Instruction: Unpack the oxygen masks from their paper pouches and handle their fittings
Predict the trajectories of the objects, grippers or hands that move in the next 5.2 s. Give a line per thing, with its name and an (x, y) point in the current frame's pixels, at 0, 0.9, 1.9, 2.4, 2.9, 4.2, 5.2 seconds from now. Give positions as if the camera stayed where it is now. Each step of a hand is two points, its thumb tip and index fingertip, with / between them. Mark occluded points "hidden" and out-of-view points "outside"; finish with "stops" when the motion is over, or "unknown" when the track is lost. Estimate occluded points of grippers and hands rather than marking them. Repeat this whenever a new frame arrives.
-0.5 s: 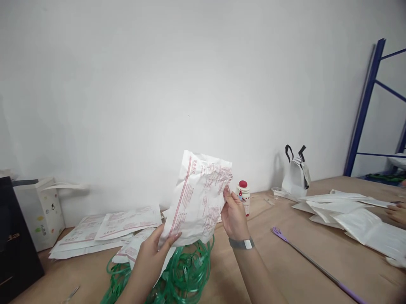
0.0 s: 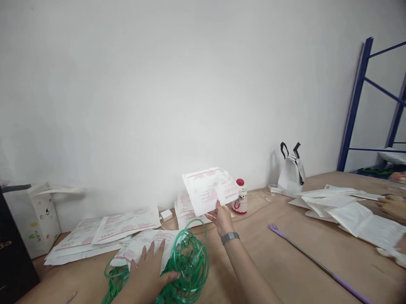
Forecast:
white paper pouch with red print: (209, 189) (209, 207) stops
white paper pouch with red print: (145, 247) (145, 247) (145, 247) (136, 232) (123, 209) (176, 221) (220, 198)
green oxygen mask with tubing: hidden hidden hidden hidden (138, 205) (178, 225) (216, 240)
left hand: (172, 269)/(162, 240) (154, 255)/(159, 247) unknown
right hand: (216, 198)/(212, 201) (212, 205)/(203, 201) unknown

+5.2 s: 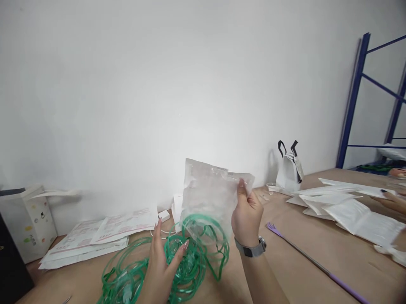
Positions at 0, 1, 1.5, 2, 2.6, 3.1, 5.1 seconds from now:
white paper pouch with red print: (213, 198) (202, 207) (193, 205) stops
white paper pouch with red print: (126, 225) (126, 225) (126, 225) (125, 221) (118, 220) (86, 266) (97, 228)
green oxygen mask with tubing: (206, 241) (205, 263) stops
pile of green oxygen masks: (155, 272) (155, 272) (155, 272) (131, 298) (144, 285) stops
right hand: (234, 183)/(227, 193) (185, 218)/(191, 199) (178, 223)/(177, 233) (129, 223)/(131, 222) (127, 214)/(128, 217) (103, 247)/(99, 256) (126, 208)/(129, 221)

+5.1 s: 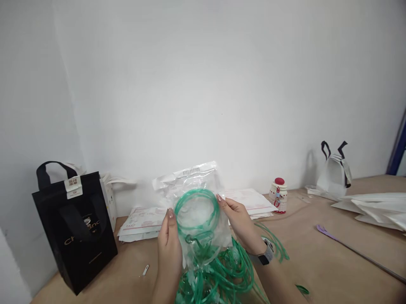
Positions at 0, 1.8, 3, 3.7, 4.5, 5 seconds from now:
white paper pouch with red print: (193, 211) (249, 197) (321, 206) stops
white paper pouch with red print: (145, 220) (157, 218) (163, 174) (337, 229) (275, 227) (291, 219)
green oxygen mask with tubing: (198, 221) (233, 262) (233, 262) (233, 262) hidden hidden
green oxygen mask with tubing: hidden hidden (168, 182) (270, 212) (246, 224) (242, 214)
left hand: (172, 211)/(177, 205) (159, 233)/(164, 221) (155, 199)/(146, 197) (205, 212)/(176, 192) (227, 217)/(225, 216) (219, 211)/(212, 203)
right hand: (218, 197)/(214, 209) (244, 201)/(238, 196) (288, 192)/(272, 187) (291, 188)/(279, 194) (284, 189)/(288, 170) (266, 191)/(247, 184)

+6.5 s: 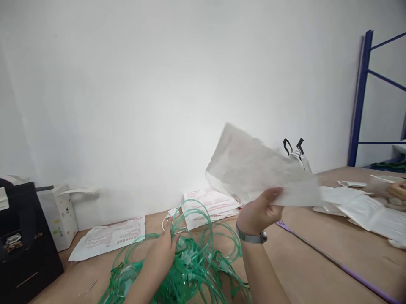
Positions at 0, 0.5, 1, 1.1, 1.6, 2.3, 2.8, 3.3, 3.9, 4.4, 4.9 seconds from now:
white paper pouch with red print: (257, 171) (207, 198) (199, 195) stops
white paper pouch with red print: (109, 237) (109, 237) (111, 224) (109, 228) (114, 235) (110, 199) (149, 191) (152, 196) (192, 184) (248, 165) (232, 173)
green oxygen mask with tubing: (189, 241) (181, 246) (181, 246) (181, 246) (181, 246) (181, 246) hidden hidden hidden hidden hidden
green oxygen mask with tubing: hidden hidden hidden hidden hidden (110, 207) (165, 209) (167, 218) (190, 208) (176, 238) (174, 247)
left hand: (177, 232)/(170, 218) (115, 242)/(123, 230) (98, 249)/(104, 243) (102, 253)/(101, 250) (114, 252)/(122, 234) (94, 214)/(98, 220) (138, 209)/(148, 208) (134, 208)/(145, 207) (174, 224)/(175, 232) (160, 237)/(160, 232) (159, 230)/(151, 218)
right hand: (272, 188)/(276, 176) (205, 207)/(195, 200) (197, 192)/(200, 179) (201, 183)/(205, 172) (241, 173)/(238, 163) (205, 183)/(198, 178) (183, 189)/(174, 195) (188, 186)/(181, 197) (218, 178)/(215, 173) (266, 174)/(255, 169) (253, 177)/(244, 177)

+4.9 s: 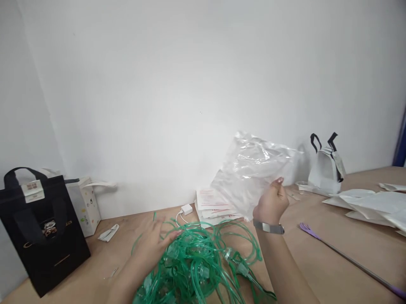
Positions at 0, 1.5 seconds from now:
white paper pouch with red print: (254, 173) (217, 195)
pile of green oxygen masks: (184, 272) (140, 266)
left hand: (176, 228)/(167, 215) outside/(161, 257)
right hand: (280, 178)/(267, 177) (157, 246)/(156, 231)

